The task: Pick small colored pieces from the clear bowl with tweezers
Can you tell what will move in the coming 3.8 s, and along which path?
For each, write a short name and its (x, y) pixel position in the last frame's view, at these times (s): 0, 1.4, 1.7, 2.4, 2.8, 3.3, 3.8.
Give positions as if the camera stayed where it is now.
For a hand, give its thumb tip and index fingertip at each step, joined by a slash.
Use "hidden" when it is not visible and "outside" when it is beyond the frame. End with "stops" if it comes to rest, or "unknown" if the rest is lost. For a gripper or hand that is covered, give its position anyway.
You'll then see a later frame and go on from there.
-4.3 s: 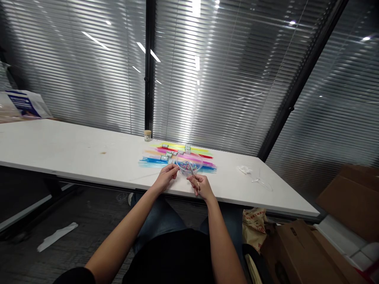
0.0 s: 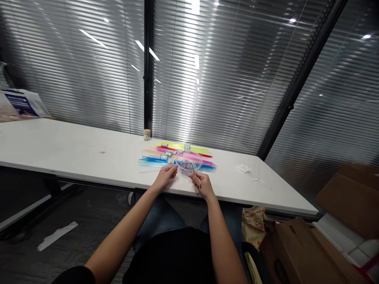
small metal scissors: (197, 176) (197, 177) (196, 177) (191, 175) (187, 174) (187, 174) (200, 158)
right hand: (190, 174)/(189, 179) (192, 174)/(189, 179) (192, 173)/(188, 178) (188, 180)/(188, 180) (190, 181)/(188, 179) (191, 182)/(188, 180) (196, 163)/(196, 164)

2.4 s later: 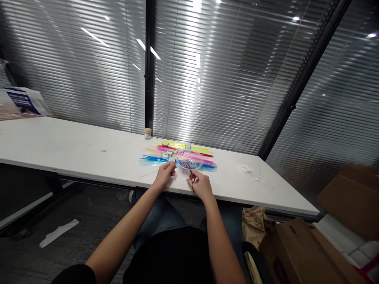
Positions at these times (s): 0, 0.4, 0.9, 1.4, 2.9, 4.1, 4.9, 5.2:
small metal scissors: (192, 174) (188, 174) (188, 173) (201, 157) (195, 175) stops
right hand: (189, 180)/(189, 179) (190, 180)/(189, 179) (192, 181)/(189, 179) (197, 162)/(197, 163) (188, 172)/(188, 177) stops

